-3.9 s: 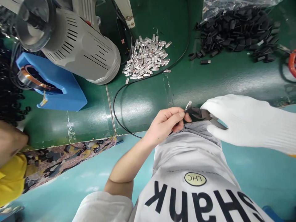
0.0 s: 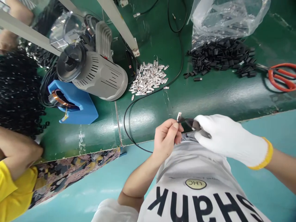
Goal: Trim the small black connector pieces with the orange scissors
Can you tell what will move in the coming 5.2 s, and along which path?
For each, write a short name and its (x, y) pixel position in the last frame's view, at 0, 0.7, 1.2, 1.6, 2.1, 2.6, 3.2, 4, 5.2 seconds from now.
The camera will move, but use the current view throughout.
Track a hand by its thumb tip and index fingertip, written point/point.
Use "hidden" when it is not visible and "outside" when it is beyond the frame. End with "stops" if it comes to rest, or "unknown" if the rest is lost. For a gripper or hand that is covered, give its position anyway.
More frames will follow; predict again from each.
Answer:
black cable with metal plug: (126, 111) (129, 112) (130, 112) (129, 112) (128, 112) (128, 113) (129, 113) (126, 114) (126, 121)
left hand: (177, 122)/(180, 132) (179, 126)/(182, 128) (182, 127)/(184, 129) (183, 128)/(183, 130) (182, 127)/(178, 126) (182, 129)/(179, 129) (181, 126)/(180, 125) (180, 124)/(180, 128) (190, 136)/(185, 141)
right hand: (203, 132)/(203, 130) (201, 138)/(207, 136) (201, 136)/(206, 136) (199, 135)/(205, 135) (198, 137)/(204, 137) (198, 137)/(204, 137) (195, 138)/(200, 140) (197, 135)/(200, 136) (211, 135)/(219, 135)

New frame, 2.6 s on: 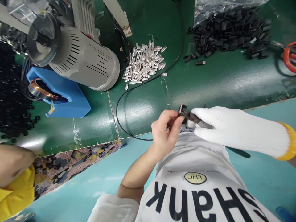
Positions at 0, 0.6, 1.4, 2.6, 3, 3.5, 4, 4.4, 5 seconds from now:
black cable with metal plug: (118, 102) (119, 102) (115, 103) (115, 112) (113, 113) (110, 115) (96, 115) (82, 116) (85, 115)
green-handled cutting pliers: (203, 124) (201, 124) (199, 123) (203, 121) (203, 124) (208, 129) (210, 136) (213, 144) (202, 137)
left hand: (182, 120)/(179, 119) (181, 116)/(181, 115) (181, 114)/(180, 119) (192, 127)/(186, 132) (195, 131)/(187, 134) (189, 129)/(190, 136) (188, 163)/(197, 159) (185, 127)/(185, 126) (183, 128)/(181, 127)
right hand: (200, 127)/(207, 128) (197, 129)/(202, 131) (198, 126)/(202, 127) (214, 126)/(224, 125) (215, 128)/(223, 128) (207, 130)/(212, 128) unknown

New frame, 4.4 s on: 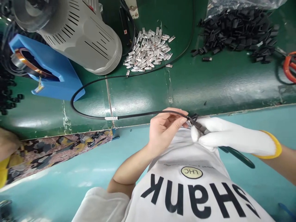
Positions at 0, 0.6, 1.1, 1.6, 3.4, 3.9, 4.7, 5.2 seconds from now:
black cable with metal plug: (79, 91) (82, 91) (110, 34) (103, 24) (65, 23) (55, 72) (87, 76) (118, 83)
green-handled cutting pliers: (212, 137) (201, 131) (199, 126) (203, 130) hidden hidden (226, 65) (226, 65)
left hand: (188, 118)/(187, 117) (186, 118)/(184, 117) (191, 124)/(183, 127) (188, 119)/(183, 123) (171, 91)/(165, 91) (172, 91)/(164, 93) (181, 101)/(174, 102) (183, 105)/(183, 100)
right hand: (201, 144)/(202, 142) (194, 132)/(196, 132) (214, 120)/(216, 127) (199, 128)/(202, 129) unknown

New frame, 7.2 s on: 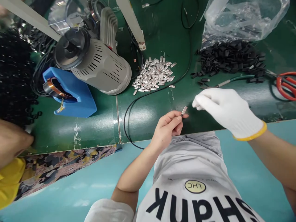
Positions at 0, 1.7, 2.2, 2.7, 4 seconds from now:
black cable with metal plug: (129, 108) (131, 103) (147, 106) (161, 112) (159, 144)
left hand: (183, 115)/(187, 118) (184, 109)/(183, 107) (190, 140)/(181, 137) (172, 171)/(171, 139) (177, 60)/(177, 59)

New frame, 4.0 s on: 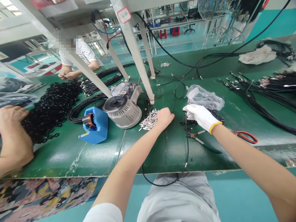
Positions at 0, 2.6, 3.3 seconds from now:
black cable with metal plug: (150, 182) (171, 91) (171, 91)
left hand: (171, 115)/(171, 115) (170, 78)/(170, 75) (189, 127)/(191, 127)
right hand: (186, 107)/(184, 109) (207, 119)/(205, 114) (202, 143)/(201, 131)

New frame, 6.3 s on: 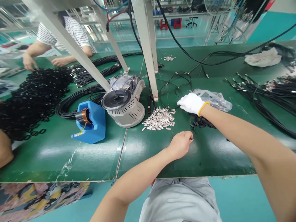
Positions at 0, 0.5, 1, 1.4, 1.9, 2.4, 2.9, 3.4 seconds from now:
green-handled cutting pliers: (181, 105) hidden hidden hidden (194, 104) stops
left hand: (191, 141)/(192, 140) (191, 141)/(192, 140) (191, 140)/(192, 140) (190, 141)/(191, 140) (184, 130)/(183, 128) (198, 142)/(196, 139) (218, 136)/(218, 134) (214, 145)/(215, 147)
right hand: (181, 106)/(181, 104) (180, 104)/(180, 105) (175, 107)/(174, 103) (175, 105)/(173, 103) (193, 135)/(187, 135) (252, 149)/(244, 143) (238, 134)/(230, 129) (263, 150)/(258, 140)

